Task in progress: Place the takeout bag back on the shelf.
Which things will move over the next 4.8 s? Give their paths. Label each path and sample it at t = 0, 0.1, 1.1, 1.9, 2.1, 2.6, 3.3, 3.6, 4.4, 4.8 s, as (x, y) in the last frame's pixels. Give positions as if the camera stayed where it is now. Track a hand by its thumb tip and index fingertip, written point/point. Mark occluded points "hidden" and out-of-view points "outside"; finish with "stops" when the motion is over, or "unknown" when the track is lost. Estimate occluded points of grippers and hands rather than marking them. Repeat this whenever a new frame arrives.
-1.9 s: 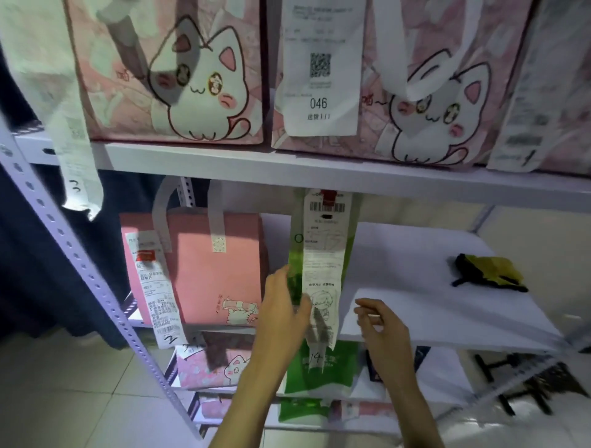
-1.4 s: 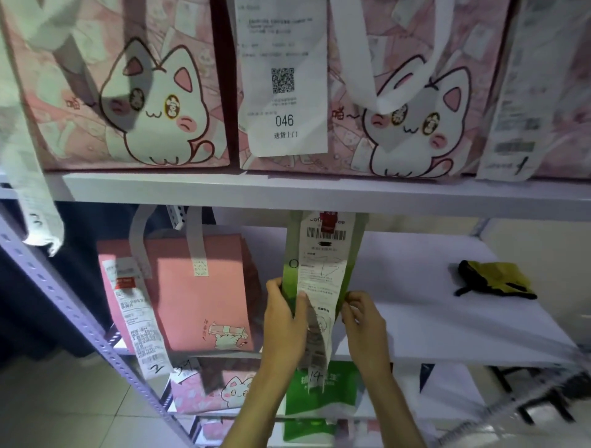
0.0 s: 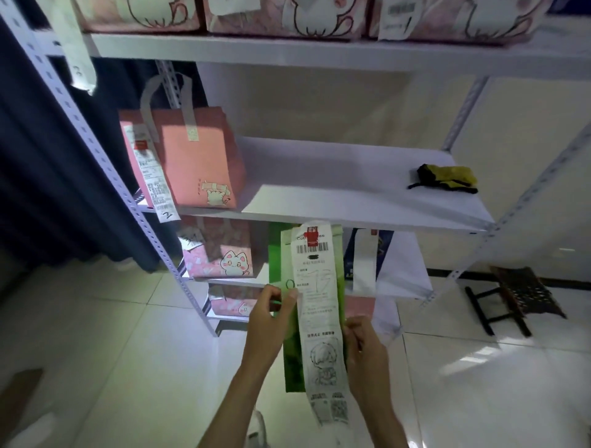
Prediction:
light green paper bag with long receipt: (312, 309) (315, 329) (235, 310) (238, 287) (233, 290) (219, 316) (220, 318) (220, 314) (218, 297) (223, 292)
green pizza bag marked 14: (279, 248) (279, 248) (279, 248) (295, 251) (292, 254) (301, 283) (321, 274) (315, 214) (304, 153) (303, 152)
left hand: (294, 290)/(290, 300) (298, 306)/(295, 313) (231, 302)/(227, 305) (233, 287)/(229, 288) (227, 289)/(224, 290) (216, 313)/(213, 313) (222, 306)/(217, 308) (219, 299)/(214, 303) (217, 286)/(211, 289) (221, 281)/(217, 284)
right hand: (347, 331)/(341, 335) (350, 347)/(343, 353) (313, 306)/(307, 304) (316, 255)/(316, 259) (315, 256)/(314, 260) (330, 291)/(327, 291) (364, 285)/(360, 288) (363, 220)/(357, 226) (336, 154)/(333, 158) (337, 148)/(332, 151)

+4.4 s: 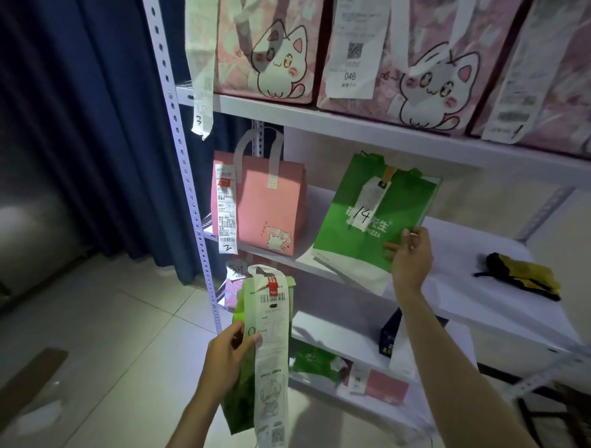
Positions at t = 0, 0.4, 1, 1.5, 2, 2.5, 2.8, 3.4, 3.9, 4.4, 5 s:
light green paper bag with long receipt: (260, 351) (264, 346) (275, 373) (303, 387) (335, 340) (338, 315) (336, 317) (337, 312) stops
blue paper bag with receipt: (397, 334) (397, 334) (397, 334) (397, 334) (397, 334) (397, 334) (397, 334) (397, 334) (397, 334) (397, 334) (415, 348)
left hand: (260, 336)/(253, 338) (264, 332)/(259, 333) (275, 356)/(271, 356) (300, 366)/(299, 364) (325, 329)/(313, 330) (329, 302)/(323, 307) (330, 308)/(324, 312) (314, 321)/(313, 320) (351, 348)/(349, 353) (388, 346)/(388, 345) (400, 340)/(399, 343)
right hand: (407, 231)/(404, 234) (409, 224)/(403, 226) (392, 311)/(387, 304) (332, 397)/(329, 397) (357, 349)/(355, 351) (356, 322)/(356, 319) (354, 329)/(354, 332) (358, 343)/(356, 339) (400, 383)/(396, 380) (441, 379)/(438, 372) (434, 351)/(432, 358)

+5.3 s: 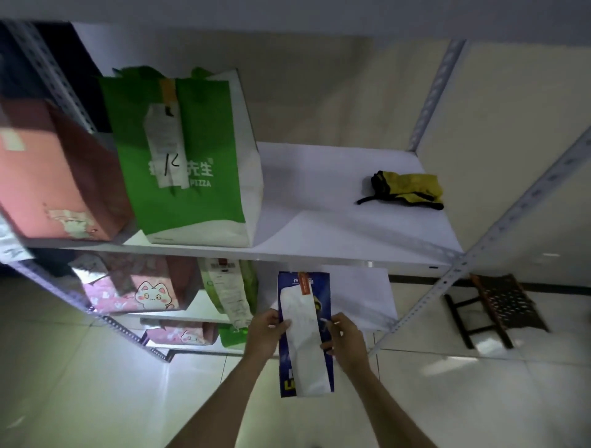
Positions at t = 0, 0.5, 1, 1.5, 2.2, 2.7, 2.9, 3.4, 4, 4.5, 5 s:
blue paper bag with receipt: (306, 333) (208, 440) outside outside outside outside outside outside outside (10, 170) (30, 158)
plain pink bag marked 2: (54, 171) (54, 171) (54, 171) (54, 171) (68, 181) (48, 202) (56, 224) (123, 321) (165, 282) (164, 248) (157, 253)
left hand: (289, 325)/(283, 327) (184, 419)/(181, 425) outside outside outside outside outside outside outside outside (11, 147)/(7, 145)
right hand: (328, 324)/(327, 331) (249, 418)/(247, 422) (71, 411)/(63, 416) (70, 263)/(64, 256) (76, 204)/(76, 210) (55, 236)/(52, 239) (67, 267)/(54, 273) (161, 386)/(160, 383) (212, 326)/(209, 328) (209, 276)/(198, 284) (200, 277)/(184, 286)

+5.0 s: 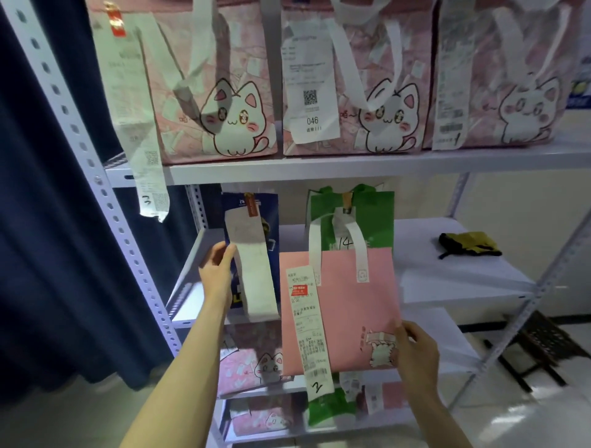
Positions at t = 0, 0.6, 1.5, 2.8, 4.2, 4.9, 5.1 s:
blue paper bag with receipt: (252, 251) (246, 250) (263, 271) stops
plain pink bag marked 2: (340, 311) (335, 314) (357, 332) (321, 270) (292, 337) outside outside
pink cat-print bag marked 046: (356, 79) (356, 79) (356, 79) (356, 79) (380, 81) (454, 179) (483, 223)
left hand: (233, 245)/(230, 245) (229, 247)/(215, 249) (263, 313)/(263, 313) (232, 276)/(245, 286) (177, 336)/(196, 343) outside outside
right hand: (398, 320)/(388, 329) (395, 323)/(385, 333) (421, 340)/(411, 349) (430, 171)/(418, 163) (471, 123)/(459, 125) (590, 217)/(574, 221) outside

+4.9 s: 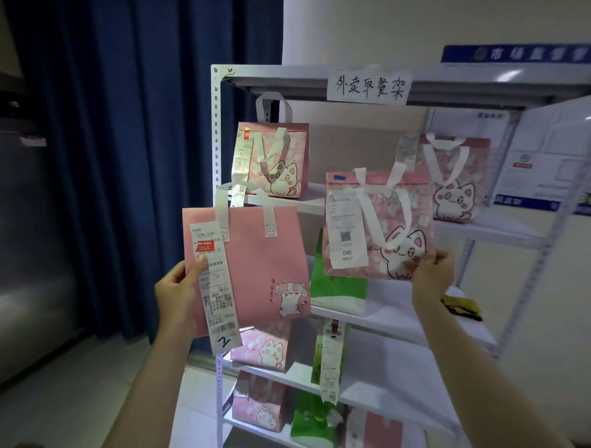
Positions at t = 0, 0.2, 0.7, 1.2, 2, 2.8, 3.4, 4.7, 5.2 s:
plain pink bag marked 2: (247, 268) (264, 256) (306, 206) (336, 181) (347, 168) (346, 169) stops
pink cat-print bag marked 046: (380, 224) (395, 252) (414, 298) (426, 292) (418, 296) (409, 298) (397, 323) (242, 365) (211, 346)
left hand: (205, 258)/(208, 259) (226, 248)/(228, 251) (281, 195)/(281, 194) (311, 164)/(308, 163) (326, 156)/(325, 158) (325, 157)/(315, 155) (322, 218)/(321, 213) (206, 364)/(211, 377) (181, 347)/(189, 350)
right hand: (434, 252)/(429, 254) (451, 285)/(446, 287) (470, 330)/(463, 334) (481, 326)/(473, 325) (475, 326)/(466, 328) (464, 327)/(457, 329) (451, 357)/(442, 358) (287, 381)/(283, 382) (260, 359)/(258, 361)

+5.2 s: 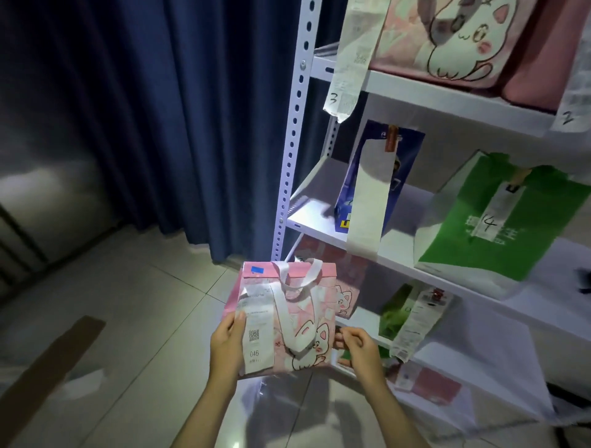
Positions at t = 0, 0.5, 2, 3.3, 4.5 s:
pink cat-print bag marked 046: (284, 319) (261, 302) (306, 365) (345, 299) (325, 281)
pink cat-print bag marked 34: (340, 275) (340, 275) (413, 423) (420, 423) (373, 382)
left hand: (243, 315)/(254, 320) (223, 305)/(233, 307) (267, 351)/(273, 367) (321, 275)/(324, 284) (308, 287)/(304, 283)
right hand: (345, 334)/(341, 335) (358, 300)/(371, 293) outside outside (418, 411)/(415, 415)

